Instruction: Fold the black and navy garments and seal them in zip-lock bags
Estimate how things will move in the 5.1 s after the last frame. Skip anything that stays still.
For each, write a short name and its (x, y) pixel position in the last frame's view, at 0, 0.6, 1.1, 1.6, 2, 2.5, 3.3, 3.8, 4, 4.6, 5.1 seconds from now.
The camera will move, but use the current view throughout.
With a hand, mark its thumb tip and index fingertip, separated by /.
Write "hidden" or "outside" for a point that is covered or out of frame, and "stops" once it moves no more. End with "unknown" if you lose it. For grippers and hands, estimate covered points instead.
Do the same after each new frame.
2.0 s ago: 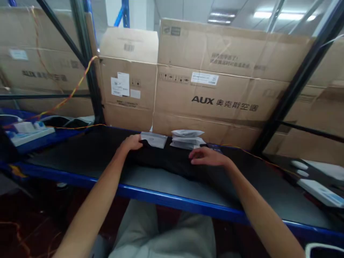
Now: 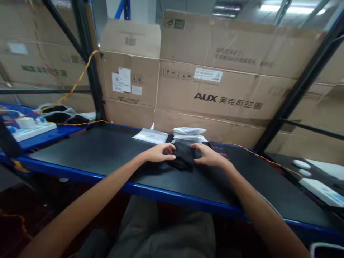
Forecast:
black garment: (183, 156) (181, 159) (185, 171) (192, 180) (182, 165) (180, 171) (186, 169) (186, 163) (186, 160) (186, 162) (184, 159)
frosted zip-lock bag: (151, 136) (151, 146) (147, 153) (150, 153) (153, 171) (158, 162) (173, 153) (167, 148) (169, 148) (173, 152) (171, 153)
left hand: (175, 157)/(175, 150) (161, 143)/(157, 147) (159, 147)/(158, 146) (162, 156)/(163, 157) (175, 162)/(178, 158) (176, 148)/(176, 147) (168, 164)/(175, 165) (170, 160)/(173, 162) (171, 160)/(172, 161) (175, 160)/(178, 159) (182, 164)/(183, 165)
right hand: (194, 160)/(189, 148) (183, 158)/(182, 145) (185, 167)/(182, 155) (191, 178)/(187, 170) (182, 162)/(179, 155) (181, 169)/(173, 161) (186, 163)/(181, 153) unknown

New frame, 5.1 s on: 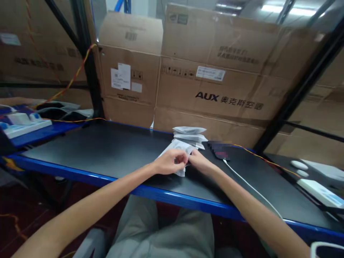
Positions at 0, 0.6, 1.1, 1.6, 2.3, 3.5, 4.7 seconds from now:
black garment: (185, 159) (183, 155) (180, 155) (179, 152) (179, 154) (180, 160) (167, 165)
frosted zip-lock bag: (176, 155) (176, 154) (177, 154) (179, 152) (179, 154) (180, 161) (169, 165)
left hand: (183, 164)/(184, 165) (179, 160)/(179, 156) (171, 148)/(169, 143) (168, 134)/(171, 134) (178, 144)/(180, 135) (175, 144)/(174, 145) (171, 141)/(166, 147)
right hand: (180, 154)/(177, 151) (184, 155)/(180, 156) (184, 166)/(179, 145) (192, 142)/(191, 143) (190, 151)/(185, 149) (192, 145)/(190, 141) (190, 166)/(196, 169)

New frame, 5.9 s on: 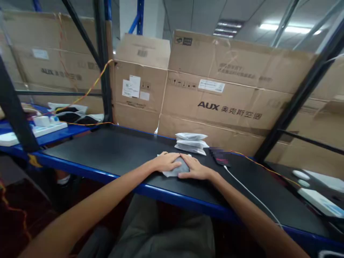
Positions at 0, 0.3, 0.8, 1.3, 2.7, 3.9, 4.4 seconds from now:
frosted zip-lock bag: (176, 165) (178, 162) (186, 155) (186, 169) (179, 134) (194, 133) (194, 134)
left hand: (181, 163)/(184, 157) (178, 149)/(180, 157) (175, 149)/(177, 151) (171, 138)/(171, 145) (169, 137)/(167, 134) (180, 148)/(184, 135) (167, 142)/(164, 139)
right hand: (178, 177)/(177, 154) (182, 168)/(181, 160) (193, 147)/(192, 146) (191, 161)/(188, 160) (188, 155)/(187, 151) (194, 155)/(193, 152) (198, 151)/(198, 152)

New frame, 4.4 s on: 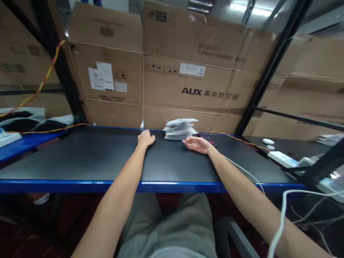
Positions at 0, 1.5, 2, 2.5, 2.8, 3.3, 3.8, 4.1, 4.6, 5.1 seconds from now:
right hand: (187, 138)/(188, 139) (182, 136)/(188, 138) (181, 132)/(185, 136) (178, 134)/(180, 137) (179, 134)/(178, 138) (178, 134)/(177, 138) (179, 132)/(180, 136) (176, 131)/(180, 136) (184, 126)/(189, 130) (195, 122)/(197, 128)

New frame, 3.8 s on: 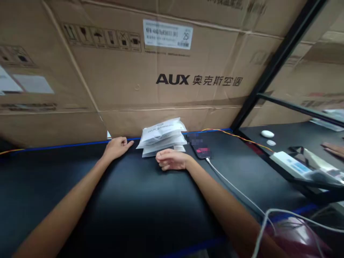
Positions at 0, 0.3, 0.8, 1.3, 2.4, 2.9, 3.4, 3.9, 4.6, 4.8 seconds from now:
frosted zip-lock bag: (162, 129) (162, 129) (162, 129) (158, 131) (129, 150) stops
frosted zip-lock bag: (162, 137) (162, 137) (162, 137) (159, 139) (141, 208) (141, 208) (142, 203) (140, 202) (140, 201) (147, 203)
left hand: (133, 142)/(125, 147) (130, 141)/(125, 148) (146, 149)/(143, 157) (138, 141)/(143, 137) (137, 186)/(150, 177) (149, 183)/(151, 172) (150, 181)/(151, 169) (148, 179)/(149, 168) (145, 178)/(148, 161) (152, 191)/(153, 164)
right hand: (157, 158)/(160, 160) (153, 153)/(161, 158) (164, 146)/(173, 153) (181, 135)/(185, 143) (147, 176)/(143, 164) (156, 171)/(153, 173) (167, 197)/(168, 198) (165, 188)/(162, 190) (148, 193)/(140, 174) (153, 193)/(146, 183)

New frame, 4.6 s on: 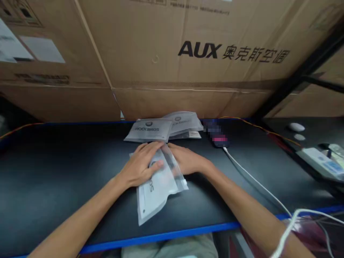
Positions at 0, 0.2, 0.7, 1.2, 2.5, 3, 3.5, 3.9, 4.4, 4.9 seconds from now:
frosted zip-lock bag: (157, 181) (164, 183) (157, 189) (139, 189) hidden (131, 135) (122, 137) stops
dark garment: hidden hidden (182, 158) (171, 160) (183, 172) (171, 156) (174, 156) (184, 174) (166, 170) (164, 168)
left hand: (162, 160)/(164, 144) (169, 173)/(169, 147) (158, 191)/(162, 151) (143, 190)/(151, 150) unknown
right hand: (164, 175)/(156, 156) (170, 175)/(162, 165) (194, 157)/(184, 147) (174, 155)/(162, 134) (188, 163)/(177, 153) (174, 149)/(169, 138) (194, 149)/(200, 144) (204, 126)/(195, 131) (185, 163)/(175, 155) (203, 145)/(200, 148)

